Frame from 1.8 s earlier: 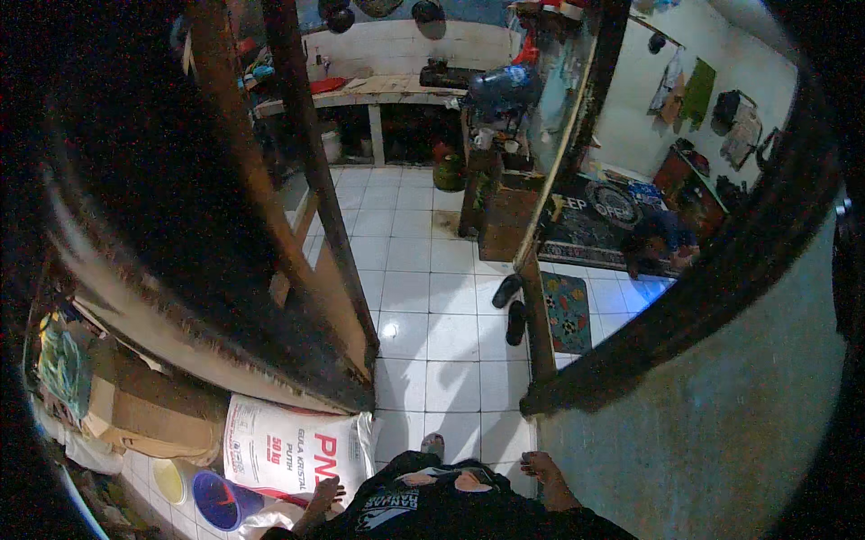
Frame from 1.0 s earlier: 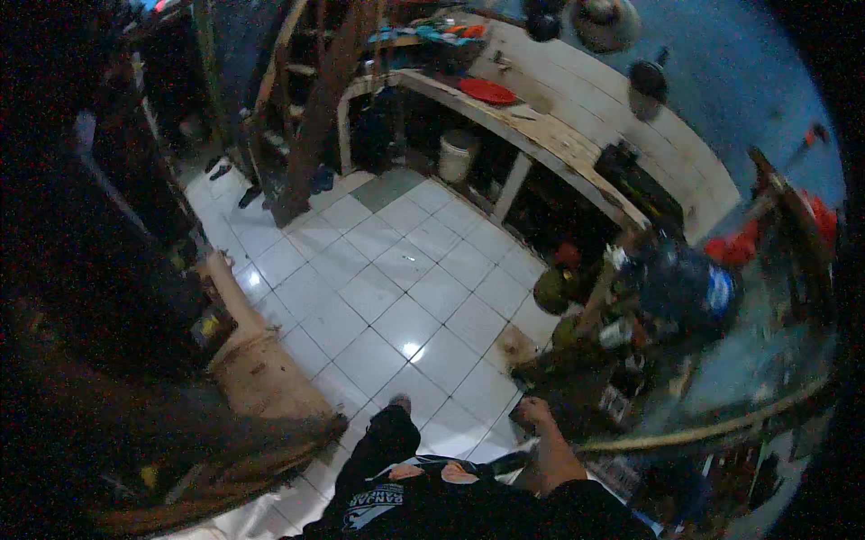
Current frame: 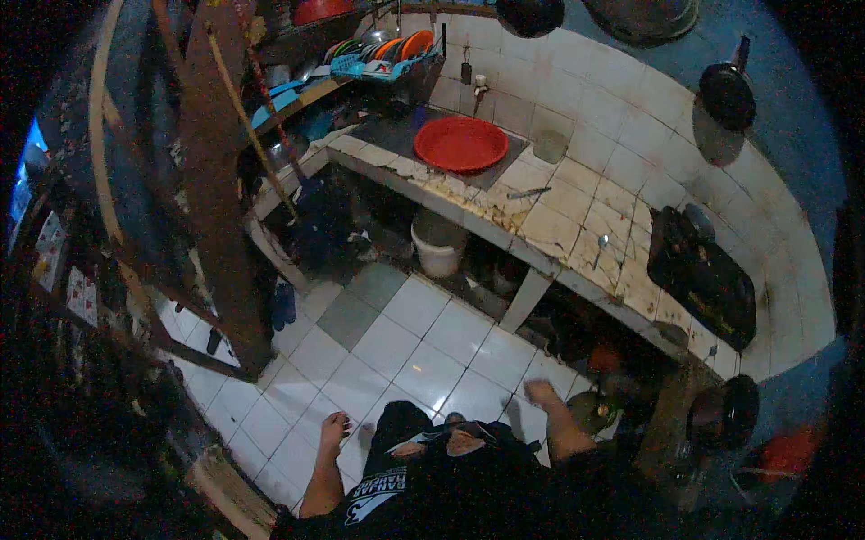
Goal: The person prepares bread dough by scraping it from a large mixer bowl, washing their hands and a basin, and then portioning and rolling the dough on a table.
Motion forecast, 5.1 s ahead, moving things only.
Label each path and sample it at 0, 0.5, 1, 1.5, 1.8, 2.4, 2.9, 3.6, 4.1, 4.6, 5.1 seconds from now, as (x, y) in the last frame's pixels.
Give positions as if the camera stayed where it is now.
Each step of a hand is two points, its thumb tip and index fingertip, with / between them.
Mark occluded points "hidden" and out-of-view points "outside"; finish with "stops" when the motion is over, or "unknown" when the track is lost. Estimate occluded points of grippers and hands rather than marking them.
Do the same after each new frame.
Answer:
red plastic basin: (461, 144) (461, 144) (442, 151) (441, 150) (440, 155) (440, 155) (444, 158) (438, 151) (436, 150) (451, 149) (495, 247)
white tap handle: (480, 81) (480, 81) (458, 79) (457, 89) (459, 91) (467, 95) (471, 98) (457, 89) (457, 89) (457, 89) hidden
left hand: (342, 412)/(345, 415) (342, 187)/(339, 185) (455, 99)/(459, 88) (462, 96)/(461, 96) (466, 94)/(466, 96) (469, 97)/(469, 100) (473, 98)/(474, 101) (431, 100)/(434, 98) (401, 139)/(402, 139) (427, 120)/(427, 117) (497, 189)/(499, 189)
right hand: (524, 391)/(530, 394) (461, 176)/(457, 181) (474, 174)/(482, 174) (475, 180)/(481, 178) (477, 183)/(484, 183) (480, 182)/(487, 183) (481, 186)/(488, 187) (478, 182)/(482, 186) (472, 171)/(473, 179) (488, 178)/(487, 184) (525, 309)/(519, 312)

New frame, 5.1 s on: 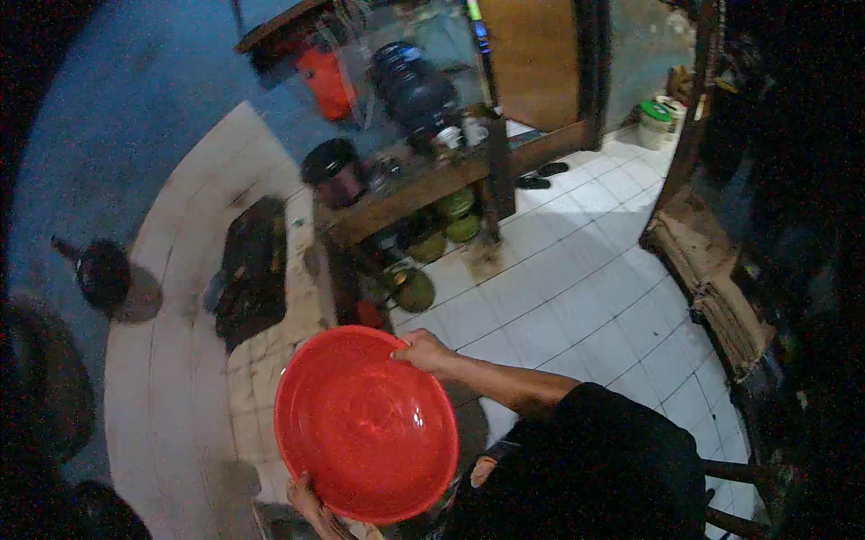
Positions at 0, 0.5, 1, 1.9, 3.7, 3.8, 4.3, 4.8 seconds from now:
red plastic basin: (366, 424) (509, 220) (588, 137) (658, 74) (793, 160) (794, 168) (789, 192) (785, 200)
left hand: (303, 474)/(300, 472) (426, 226)/(424, 226) (537, 109)/(534, 106) (630, 53)/(628, 51) (802, 153)/(798, 155) (804, 164)/(801, 165) (804, 201)/(800, 197) (800, 213)/(797, 208)
right hand: (394, 355)/(400, 358) (573, 190)/(572, 192) (642, 154)/(644, 156) (691, 91)/(691, 93) (789, 170)/(786, 171) (788, 174)/(785, 175) (776, 189)/(772, 191) (774, 194)/(770, 196)

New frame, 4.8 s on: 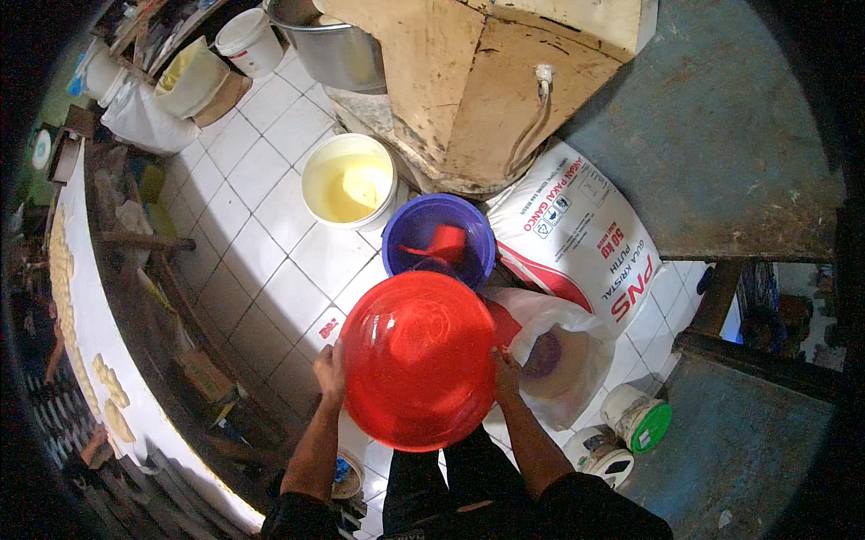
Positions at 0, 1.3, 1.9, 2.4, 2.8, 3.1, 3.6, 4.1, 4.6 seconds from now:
red plastic basin: (419, 360) (427, 357) (430, 355) (435, 348) (433, 336) (433, 323) (460, 285) (638, 266) (632, 246)
left hand: (336, 341)/(334, 361) (336, 322)/(337, 334) (343, 319)/(345, 329) (347, 307)/(355, 311) (338, 279)/(342, 288) (343, 226)/(347, 247) (406, 147)/(396, 173) (462, 254)/(450, 272) (403, 340)/(400, 353)
right hand: (493, 349)/(493, 347) (500, 342)/(499, 348) (515, 329)/(508, 338) (520, 316)/(522, 330) (513, 314)/(517, 320) (505, 322)/(508, 321) (504, 345)/(500, 327) (696, 295)/(691, 303) (593, 282)/(596, 278)

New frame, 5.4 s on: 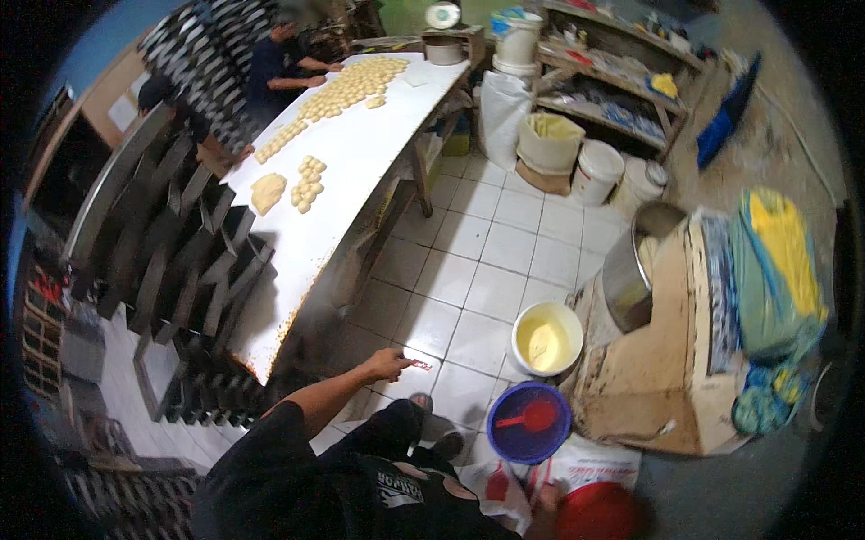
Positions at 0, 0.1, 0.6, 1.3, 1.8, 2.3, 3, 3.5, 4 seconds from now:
large lump of dough: (268, 192) (268, 192) (268, 192) (268, 192) (268, 192) (264, 187) (350, 79) (363, 97) (366, 98)
left hand: (410, 363)/(403, 366) (396, 355)/(392, 360) (412, 224)/(411, 234) (372, 155)/(374, 160) (267, 213)/(274, 218) (267, 190)/(266, 210) (337, 95)/(334, 102) (380, 111)/(370, 106) (371, 109)/(362, 105)
right hand: (543, 482)/(549, 480) (530, 460)/(532, 460) (467, 202)/(473, 198) (354, 55)/(357, 57) (389, 132)/(389, 136) (391, 135)/(392, 137) (396, 128)/(398, 132) (387, 95)/(381, 94) (382, 106)/(372, 105)

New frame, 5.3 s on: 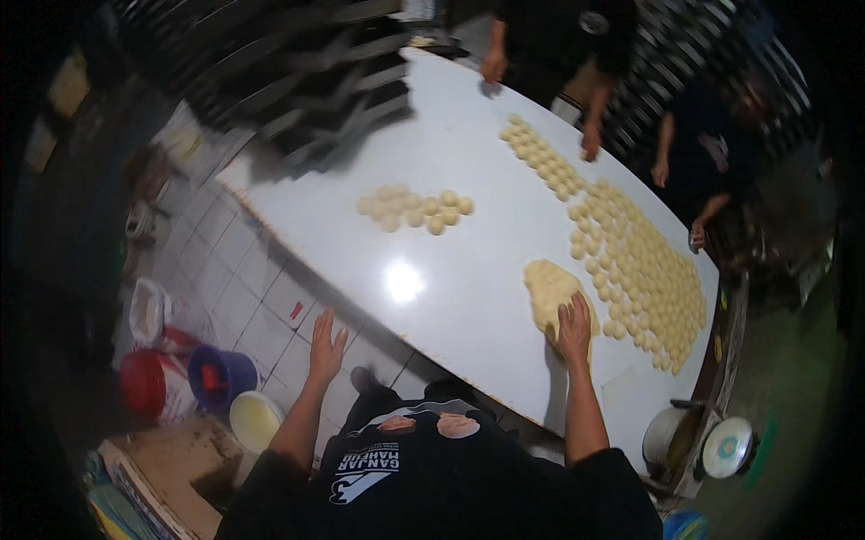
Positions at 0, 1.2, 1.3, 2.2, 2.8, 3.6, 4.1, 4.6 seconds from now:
brown cardboard box: hidden (152, 180) (152, 180) (152, 180) (155, 180) (152, 189) (158, 204) (146, 177)
left hand: (344, 334)/(330, 311) (211, 360)/(215, 360) (213, 361)/(218, 362) (149, 202)/(149, 200) (141, 203)/(141, 205) (144, 215)/(142, 218) (141, 216)/(141, 219) (168, 154)/(169, 156)
right hand: (552, 312)/(562, 296) (191, 217)/(195, 217) (188, 218)/(193, 217) (203, 150)/(207, 152) (163, 159)/(168, 156) (155, 164)/(157, 166) (180, 135)/(183, 137) (195, 112)/(194, 110)

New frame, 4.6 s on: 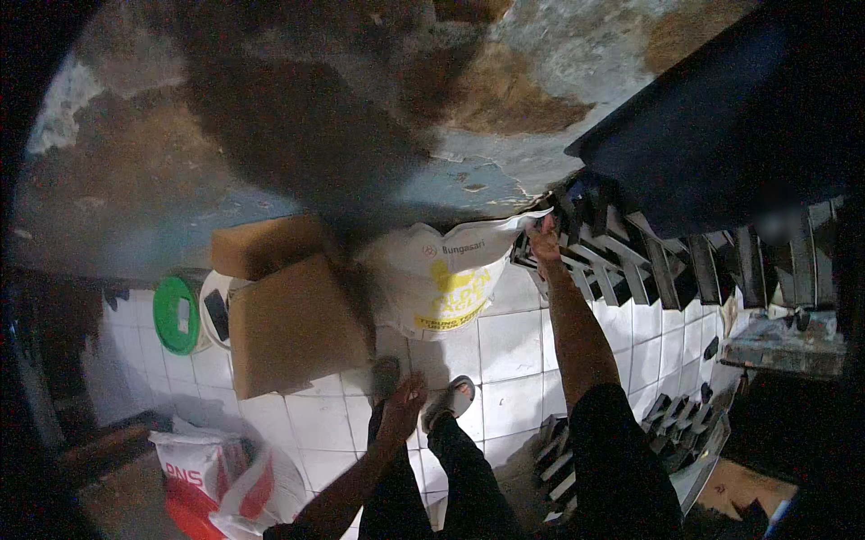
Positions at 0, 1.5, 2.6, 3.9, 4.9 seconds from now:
white flour sack with yellow print: (437, 275) (446, 337) (410, 449) outside outside
left hand: (417, 390)/(414, 379) (368, 317)/(371, 314) (419, 409)/(418, 408) outside outside
right hand: (531, 225)/(534, 215) (521, 402)/(499, 397) (411, 526)/(396, 512) outside outside

